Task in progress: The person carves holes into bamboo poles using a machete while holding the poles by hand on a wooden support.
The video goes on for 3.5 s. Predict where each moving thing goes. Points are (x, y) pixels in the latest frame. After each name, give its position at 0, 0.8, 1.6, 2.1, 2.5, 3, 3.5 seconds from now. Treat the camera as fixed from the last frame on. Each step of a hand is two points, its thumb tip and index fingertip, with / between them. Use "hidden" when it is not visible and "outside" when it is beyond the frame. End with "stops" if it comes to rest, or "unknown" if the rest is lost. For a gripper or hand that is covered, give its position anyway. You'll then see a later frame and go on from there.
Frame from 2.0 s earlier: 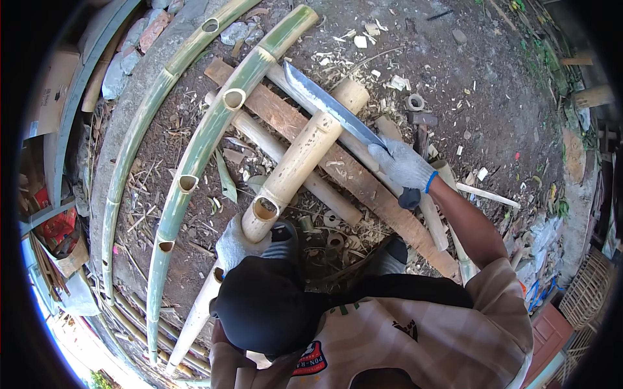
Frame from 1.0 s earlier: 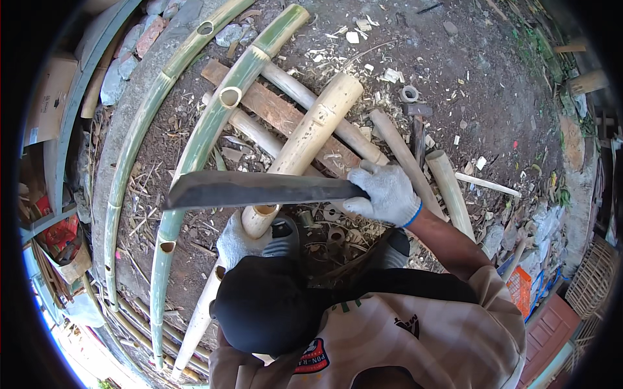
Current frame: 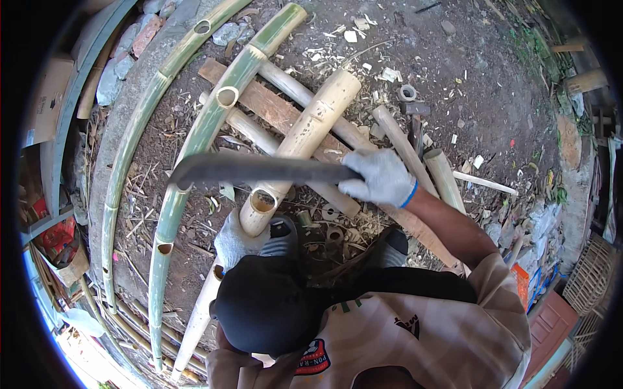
machete: (287, 171) (313, 139) (330, 124) (343, 100) (294, 150) (312, 128) (321, 115)
right hand: (336, 178)/(349, 162) (344, 166)/(363, 163) (359, 144)/(360, 159) (372, 131)/(370, 123) (334, 164)/(350, 155) (337, 158)/(354, 155) (346, 143)/(356, 139)

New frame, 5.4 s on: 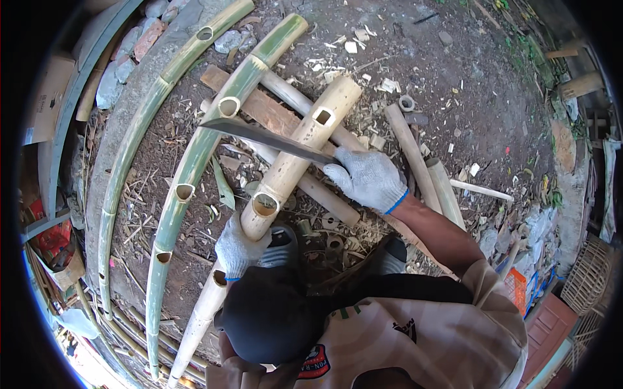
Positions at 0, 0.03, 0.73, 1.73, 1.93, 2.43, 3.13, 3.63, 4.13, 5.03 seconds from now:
machete: (290, 147) (283, 148) (303, 130) (285, 144) (304, 138) (319, 132) (376, 66) (338, 117) (317, 137) (320, 130)
right hand: (330, 161)/(344, 156) (330, 162)/(343, 154) (334, 158)/(343, 149) (331, 159)/(344, 153) (335, 154)/(348, 148) (339, 150)/(353, 144) (370, 103)/(370, 110) (355, 130)/(361, 129) (348, 155)/(358, 147) (338, 150)/(354, 147)

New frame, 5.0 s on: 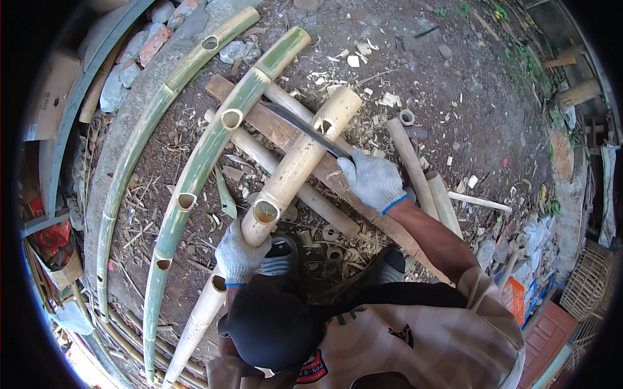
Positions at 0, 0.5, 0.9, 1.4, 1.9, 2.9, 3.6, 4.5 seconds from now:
machete: (319, 139) (332, 122) (349, 102) (353, 93) (339, 124) (316, 135) (349, 105) (334, 132)
right hand: (338, 159)/(354, 156) (354, 136)/(358, 156) (366, 127)/(367, 131) (361, 120)/(369, 125) (351, 135)/(359, 136) (346, 158)/(351, 148) (365, 123)/(366, 127) (362, 159)/(364, 150)

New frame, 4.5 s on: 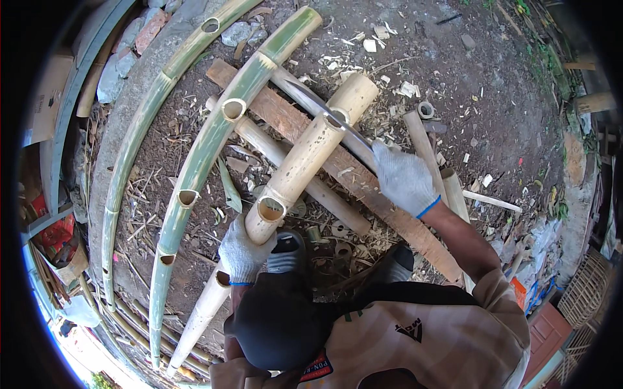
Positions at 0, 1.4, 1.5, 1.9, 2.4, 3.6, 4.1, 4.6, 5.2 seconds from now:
machete: (347, 127) (428, 115) (396, 122) (339, 103) (340, 117) (302, 140) (307, 139) (314, 133) (320, 138)
right hand: (376, 158)/(378, 148) (425, 137)/(424, 133) (397, 147)/(397, 142) (330, 127)/(324, 124) (362, 143)/(380, 151) (328, 159)/(348, 161) (332, 161)/(353, 161) stops

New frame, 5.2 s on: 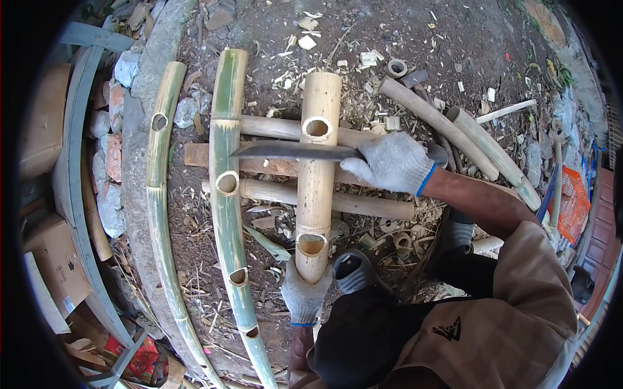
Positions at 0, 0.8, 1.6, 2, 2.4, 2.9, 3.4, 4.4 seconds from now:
machete: (319, 153) (313, 154) (321, 133) (322, 147) (330, 124) (311, 173) (306, 167) (310, 160)
right hand: (343, 165)/(364, 150) (345, 164)/(362, 143) (349, 141)/(366, 129) (354, 152)/(368, 136) (359, 138)/(366, 128) (346, 156)/(361, 135) (342, 152)/(360, 133) (342, 148)/(369, 128)

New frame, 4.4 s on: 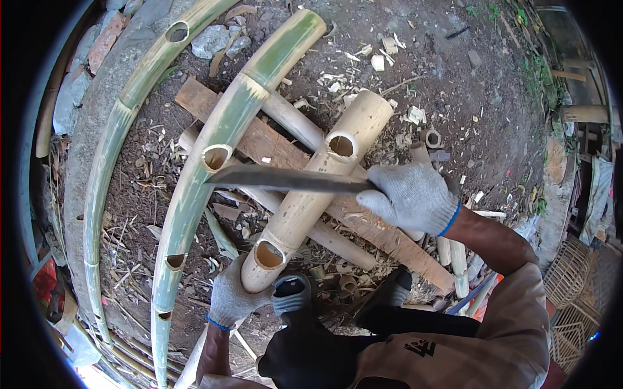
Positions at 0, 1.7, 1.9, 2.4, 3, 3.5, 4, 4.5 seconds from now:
machete: (316, 182) (330, 158) (332, 156) (335, 157) (337, 158) (368, 156) (389, 127) (388, 119)
pale yellow bamboo pole with holes: (270, 254) (274, 255) (276, 254) (277, 258) (280, 257) (274, 248) (265, 236) (266, 237)
left hand: (273, 285)/(252, 252) (277, 285)/(254, 253) (278, 282)/(255, 252) (280, 282)/(257, 252) (282, 279)/(255, 253) (282, 273)/(252, 250) (276, 268)/(247, 243) (277, 268)/(249, 245)
right hand: (358, 192)/(384, 184) (353, 195)/(381, 189) (357, 182)/(384, 182) (363, 182)/(388, 183) (367, 197)/(378, 182) (387, 175)/(369, 179) (388, 157)/(389, 157) (382, 150)/(383, 152)

